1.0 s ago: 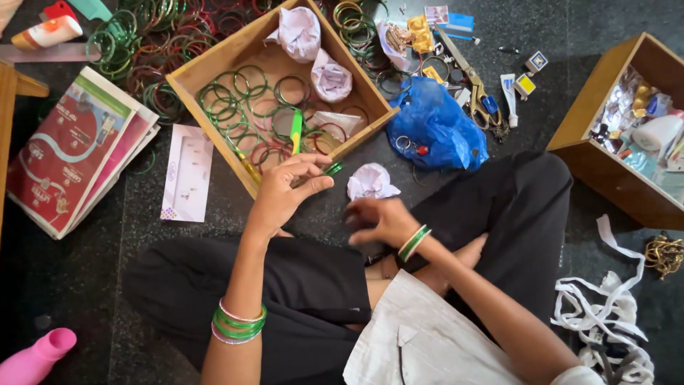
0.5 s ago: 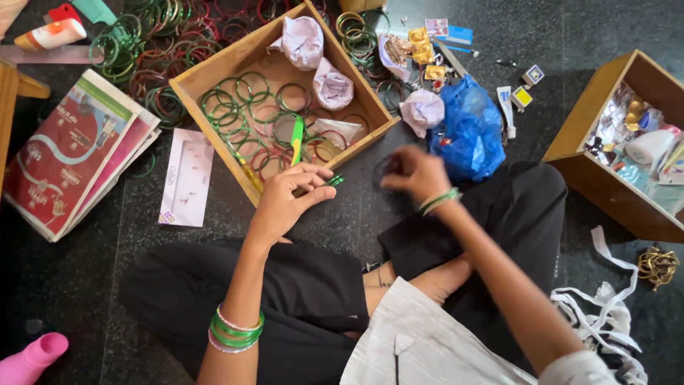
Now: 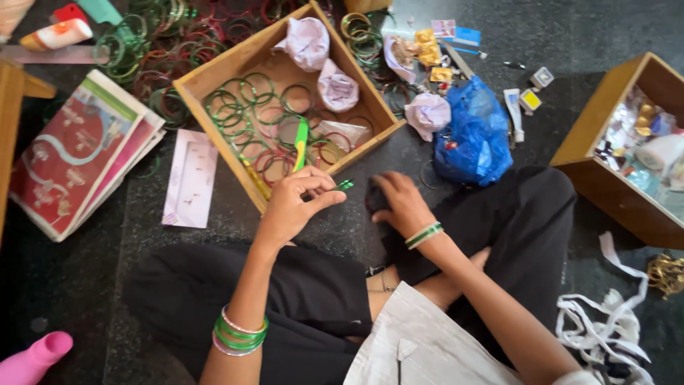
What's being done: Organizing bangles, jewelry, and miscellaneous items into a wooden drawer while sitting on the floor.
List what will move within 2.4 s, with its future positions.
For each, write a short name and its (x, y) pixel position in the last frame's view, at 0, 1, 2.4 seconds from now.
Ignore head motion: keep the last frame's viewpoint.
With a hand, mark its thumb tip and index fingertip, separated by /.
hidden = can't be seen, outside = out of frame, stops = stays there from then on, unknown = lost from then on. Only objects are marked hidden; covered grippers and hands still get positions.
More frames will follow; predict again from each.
small bunch of green bangles: (343, 186) (360, 198) (329, 167)
left hand: (340, 198)/(336, 195) (367, 223)/(360, 165) (332, 187)/(318, 135)
right hand: (377, 225)/(373, 182) (367, 181)/(366, 155) (335, 183)/(322, 150)

